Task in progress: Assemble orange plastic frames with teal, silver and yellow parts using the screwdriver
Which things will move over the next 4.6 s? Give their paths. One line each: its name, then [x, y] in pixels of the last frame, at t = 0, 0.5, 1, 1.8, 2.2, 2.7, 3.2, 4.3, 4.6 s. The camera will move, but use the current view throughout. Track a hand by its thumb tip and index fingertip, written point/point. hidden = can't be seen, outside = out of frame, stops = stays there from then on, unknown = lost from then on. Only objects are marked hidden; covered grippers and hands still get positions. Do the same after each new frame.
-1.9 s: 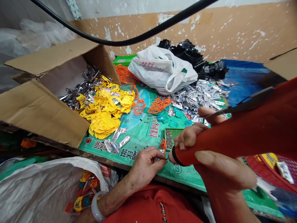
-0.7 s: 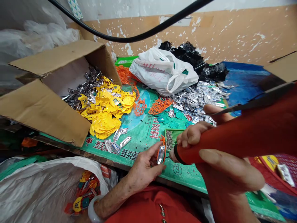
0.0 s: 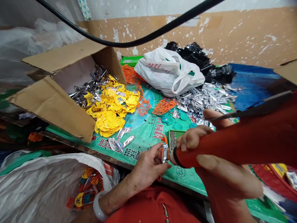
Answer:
orange electric screwdriver: [246, 136] [243, 138] [243, 137] [249, 146] [252, 139] [240, 134] [250, 105] [227, 72] [227, 72]
orange plastic frame assembly: [164, 155] [164, 155] [164, 156] [162, 155] [162, 153] [162, 154] [166, 148] [168, 158] [168, 159]
left hand: [170, 166]/[167, 145] [171, 166]/[171, 152] [171, 166]/[170, 159] [168, 163]/[169, 150] [166, 163]/[164, 143] [164, 157]/[164, 143] [165, 156]/[169, 147] [167, 155]/[172, 150] [166, 156]/[173, 151]
right hand: [202, 155]/[200, 139] [195, 155]/[196, 127] [189, 156]/[197, 121] [190, 162]/[200, 120] [223, 148]/[234, 107] [206, 140]/[221, 108] [207, 117]/[214, 114] [175, 141]/[174, 128] [174, 144]/[173, 128]

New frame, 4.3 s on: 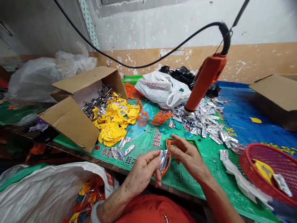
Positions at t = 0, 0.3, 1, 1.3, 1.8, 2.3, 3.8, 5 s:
orange plastic frame assembly: [165, 160] [165, 162] [150, 158] [141, 167] [115, 168] [137, 157] [148, 147] [153, 142]
silver plastic side panel: [129, 149] [129, 149] [129, 149] [129, 149] [130, 148] [154, 144] [135, 142] [135, 142]
left hand: [163, 157]/[168, 154] [163, 158]/[169, 155] [153, 153]/[154, 151] [145, 163]/[148, 160] [116, 163]/[122, 159] [135, 150]/[140, 148] [151, 142]/[152, 142] [156, 141]/[163, 141]
right hand: [170, 145]/[169, 136] [169, 147]/[169, 136] [150, 186]/[141, 181] [157, 142]/[154, 139] [130, 147]/[130, 144] [156, 145]/[154, 144] [165, 127]/[165, 123] [160, 141]/[159, 138]

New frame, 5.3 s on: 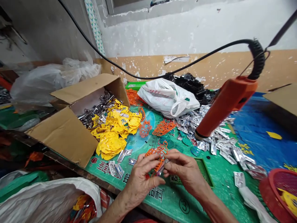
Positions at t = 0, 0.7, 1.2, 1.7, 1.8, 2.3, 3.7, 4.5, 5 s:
orange plastic frame assembly: [155, 160] [152, 163] [154, 167] [156, 169] [155, 170] [154, 171] [150, 173] [151, 172] [150, 164]
silver plastic side panel: [162, 167] [162, 173] [163, 179] [163, 182] [162, 183] [160, 185] hidden hidden [152, 177]
left hand: [164, 177]/[166, 166] [154, 173]/[160, 168] [154, 182]/[158, 174] [150, 180]/[156, 175] [149, 181]/[155, 175] [149, 184]/[153, 178] [152, 200]/[152, 180] [149, 184]/[154, 177] [142, 175]/[145, 178]
right hand: [165, 166]/[164, 161] [168, 173]/[162, 170] [164, 179]/[163, 178] [165, 177]/[164, 177] [165, 177]/[164, 178] [164, 181]/[161, 183] [161, 184]/[159, 187] [161, 180]/[154, 179] [165, 174]/[159, 174]

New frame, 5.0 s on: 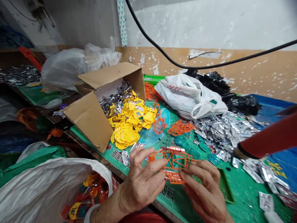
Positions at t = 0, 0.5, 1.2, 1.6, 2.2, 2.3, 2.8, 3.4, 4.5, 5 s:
orange plastic frame assembly: [171, 164] [171, 162] [171, 161] [170, 161] [169, 161] [168, 162] [169, 175] [171, 179] [174, 190] [179, 190]
silver plastic side panel: [173, 178] [172, 176] [171, 173] [170, 174] [171, 174] [172, 176] [171, 187] [172, 192] [174, 200] [173, 198]
left hand: [162, 174]/[166, 177] [161, 173]/[167, 178] [159, 171]/[167, 174] [161, 173]/[169, 176] [162, 173]/[169, 177] [162, 176]/[169, 180] [167, 187]/[167, 195] [169, 195]/[162, 201] [172, 212]/[171, 211] [172, 212]/[167, 211]
right hand: [187, 178]/[181, 176] [185, 177]/[180, 176] [182, 178]/[178, 176] [181, 178]/[177, 177] [184, 176]/[178, 176] [183, 177]/[177, 176] [177, 186]/[174, 189] [179, 190]/[182, 197] [178, 201]/[187, 209] [177, 196]/[181, 177]

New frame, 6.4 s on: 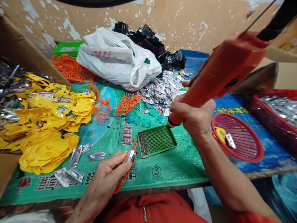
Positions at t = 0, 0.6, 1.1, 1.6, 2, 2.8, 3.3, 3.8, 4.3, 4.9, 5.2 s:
orange plastic frame assembly: [126, 170] [129, 165] [130, 165] [130, 165] [130, 167] [135, 164] [136, 163] [134, 168] [127, 184] [129, 173] [128, 171]
silver plastic side panel: [129, 163] [132, 158] [133, 158] [134, 158] [133, 159] [135, 166] [136, 166] [135, 168] [131, 169] [131, 166] [130, 164]
right hand: [170, 102]/[180, 99] [168, 104]/[177, 108] [168, 104]/[175, 109] [166, 105]/[174, 110] [176, 102]/[183, 102] unknown

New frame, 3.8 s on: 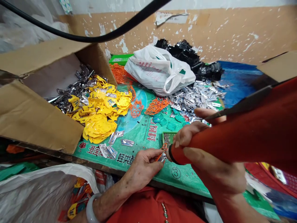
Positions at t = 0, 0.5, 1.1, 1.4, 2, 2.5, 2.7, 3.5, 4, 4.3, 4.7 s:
orange electric screwdriver: [244, 130] [251, 129] [247, 124] [266, 103] [249, 105] [245, 105] [245, 106] [283, 101] [240, 137] [225, 134] [221, 132]
orange plastic frame assembly: [160, 157] [153, 167] [155, 160] [153, 159] [153, 157] [155, 157] [155, 156] [156, 156] [158, 154] stops
silver plastic side panel: [161, 158] [158, 157] [157, 156] [156, 154] [155, 150] [156, 150] [157, 150] [156, 151] [160, 151] stops
left hand: [163, 166]/[174, 159] [164, 164]/[171, 157] [160, 162]/[162, 158] [160, 157]/[162, 155] [159, 153]/[158, 155] [161, 153]/[160, 147] [162, 154]/[157, 141] [163, 159]/[159, 142] [166, 162]/[166, 152] stops
right hand: [181, 143]/[195, 119] [174, 146]/[182, 131] [213, 123]/[238, 96] [211, 113]/[219, 114] [205, 112]/[211, 114] [203, 113]/[210, 113] [203, 113]/[210, 113] [219, 110]/[226, 112] [213, 145]/[224, 107] [196, 144]/[210, 108] [190, 143]/[201, 115]

